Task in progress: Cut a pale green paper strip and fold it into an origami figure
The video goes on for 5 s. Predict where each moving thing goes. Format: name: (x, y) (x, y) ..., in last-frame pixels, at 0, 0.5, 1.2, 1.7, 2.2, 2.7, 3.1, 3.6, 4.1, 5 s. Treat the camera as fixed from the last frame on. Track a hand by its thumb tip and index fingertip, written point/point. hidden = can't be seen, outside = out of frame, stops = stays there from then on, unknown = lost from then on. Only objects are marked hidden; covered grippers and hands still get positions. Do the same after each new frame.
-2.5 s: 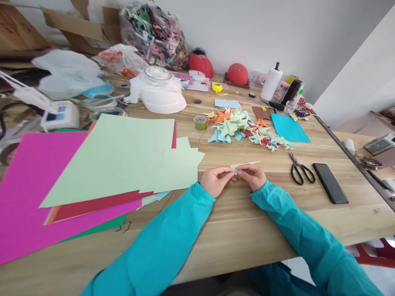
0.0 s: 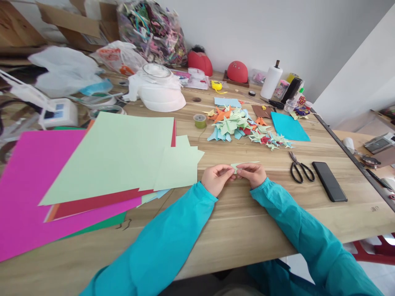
left hand: (238, 170)/(235, 170) (236, 170)/(232, 169) (238, 171)/(233, 171) (236, 172)/(230, 172) (238, 173)/(226, 173) (236, 170)/(227, 169) (239, 174)/(227, 170) (238, 175)/(228, 171) (240, 176)/(228, 170) (238, 176)/(231, 169)

